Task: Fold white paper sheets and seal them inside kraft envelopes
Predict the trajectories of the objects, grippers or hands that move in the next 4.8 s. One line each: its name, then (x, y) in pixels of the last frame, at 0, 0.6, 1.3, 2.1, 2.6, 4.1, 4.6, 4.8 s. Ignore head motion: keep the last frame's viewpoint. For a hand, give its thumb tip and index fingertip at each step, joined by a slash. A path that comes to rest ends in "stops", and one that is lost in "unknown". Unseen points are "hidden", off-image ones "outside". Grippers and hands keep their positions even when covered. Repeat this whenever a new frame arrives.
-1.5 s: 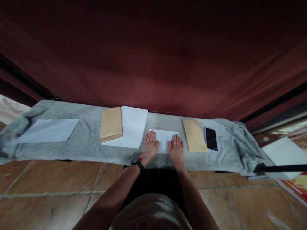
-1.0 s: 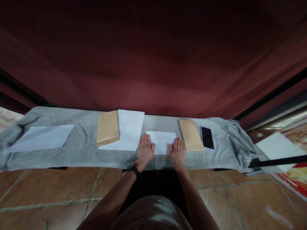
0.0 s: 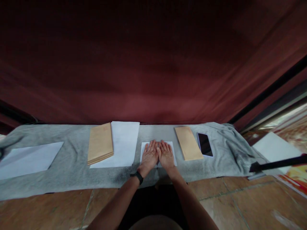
left hand: (156, 151)/(157, 144) (152, 151)/(151, 142) (150, 155)/(144, 146) (154, 170)/(155, 158) (156, 173)/(156, 160) (159, 176)/(161, 165) (159, 176)/(160, 164) (158, 176)/(159, 163)
right hand: (158, 149)/(159, 143) (163, 148)/(166, 141) (167, 150)/(171, 143) (159, 167)/(161, 157) (166, 170)/(170, 159) (173, 163)/(176, 157) (172, 157)/(175, 160) (173, 152)/(174, 156)

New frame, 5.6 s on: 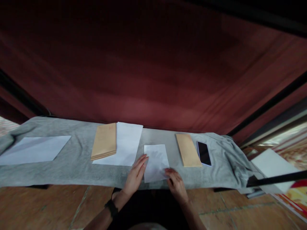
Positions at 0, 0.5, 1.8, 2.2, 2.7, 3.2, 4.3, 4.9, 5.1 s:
folded white paper sheet: (156, 162) (155, 162) (156, 162) (156, 156) stops
left hand: (144, 166)/(149, 158) (164, 162)/(166, 155) (142, 169)/(146, 165) (144, 162)/(143, 153) (145, 160)/(144, 150) (149, 161)/(152, 156) (152, 169)/(152, 157) (152, 167)/(152, 157) (162, 167)/(164, 159)
right hand: (169, 179)/(163, 174) (165, 180)/(157, 173) (170, 174)/(164, 167) (168, 163)/(166, 162) (167, 161)/(167, 155) (167, 161)/(166, 156) (158, 167)/(162, 157) (161, 168)/(165, 157) (163, 168)/(165, 158)

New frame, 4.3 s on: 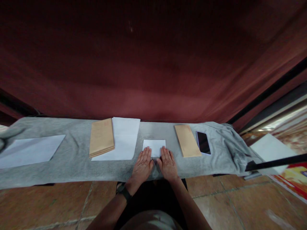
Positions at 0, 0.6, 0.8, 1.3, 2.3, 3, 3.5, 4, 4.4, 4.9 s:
left hand: (151, 162)/(151, 151) (151, 160)/(150, 150) (162, 159)/(164, 151) (165, 151)/(166, 144) (158, 151)/(156, 142) (153, 154)/(150, 145) (153, 154)/(148, 143) (154, 154)/(148, 144) (154, 154)/(148, 144) (158, 156)/(160, 148)
right hand: (158, 160)/(161, 149) (160, 160)/(164, 150) (163, 160)/(164, 150) (161, 160)/(164, 151) (163, 159)/(164, 149) (157, 151)/(159, 144) (160, 150)/(164, 142) (162, 153)/(165, 144) (165, 157)/(164, 149) (167, 163)/(164, 156)

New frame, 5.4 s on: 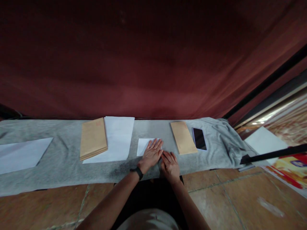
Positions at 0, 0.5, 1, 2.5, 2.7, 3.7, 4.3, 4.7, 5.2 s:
folded white paper sheet: (150, 147) (150, 147) (150, 147) (150, 147) (150, 147) (149, 147) (158, 147) (156, 146) (151, 149)
left hand: (161, 151)/(163, 143) (160, 153)/(163, 145) (161, 165)/(163, 153) (159, 170)/(156, 156) (156, 171)/(153, 156) (141, 151)/(138, 147) (147, 148)/(147, 142) (147, 154)/(142, 142) (143, 155)/(143, 145)
right hand: (164, 161)/(160, 155) (165, 161)/(161, 155) (165, 161)/(161, 155) (161, 162)/(160, 153) (161, 163)/(161, 153) (162, 162)/(161, 153) (159, 151)/(156, 146) (161, 153)/(157, 150) (153, 164)/(151, 154)

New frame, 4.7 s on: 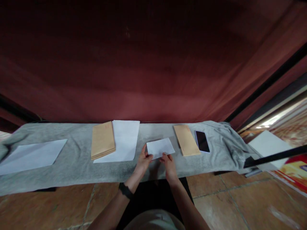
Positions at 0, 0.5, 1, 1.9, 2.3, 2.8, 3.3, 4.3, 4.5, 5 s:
left hand: (152, 155)/(147, 144) (148, 156)/(148, 147) (158, 167)/(154, 155) (166, 158)/(163, 148) (155, 154)/(151, 145) (153, 155)/(153, 146) (155, 155)/(152, 145) (159, 156)/(158, 147) (156, 154)/(154, 145) (156, 154)/(153, 144)
right hand: (165, 154)/(162, 152) (158, 164)/(156, 155) (160, 165)/(160, 154) (165, 165)/(164, 156) (164, 164)/(165, 155) (157, 154)/(157, 146) (161, 152)/(164, 144) (163, 153)/(165, 145) (162, 153)/(165, 145) (160, 159)/(159, 151)

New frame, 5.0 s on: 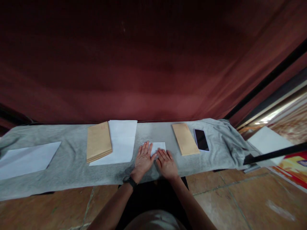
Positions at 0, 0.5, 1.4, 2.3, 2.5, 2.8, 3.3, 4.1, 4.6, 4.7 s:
folded white paper sheet: (154, 151) (154, 151) (154, 151) (154, 151) (154, 151) (154, 150) (155, 157) stops
left hand: (155, 155)/(151, 144) (152, 155)/(148, 145) (147, 166)/(153, 159) (148, 163)/(154, 156) (148, 162)/(154, 155) (148, 160)/(152, 158) (151, 160)/(152, 158) (149, 155)/(149, 154) (147, 157)/(146, 151) (146, 158)/(146, 152)
right hand: (158, 160)/(158, 151) (161, 165)/(162, 154) (163, 166)/(164, 156) (164, 166)/(165, 156) (164, 166)/(164, 156) (164, 166)/(164, 155) (167, 159)/(163, 158) (166, 154)/(166, 145) (152, 161)/(152, 152) (153, 161)/(154, 151)

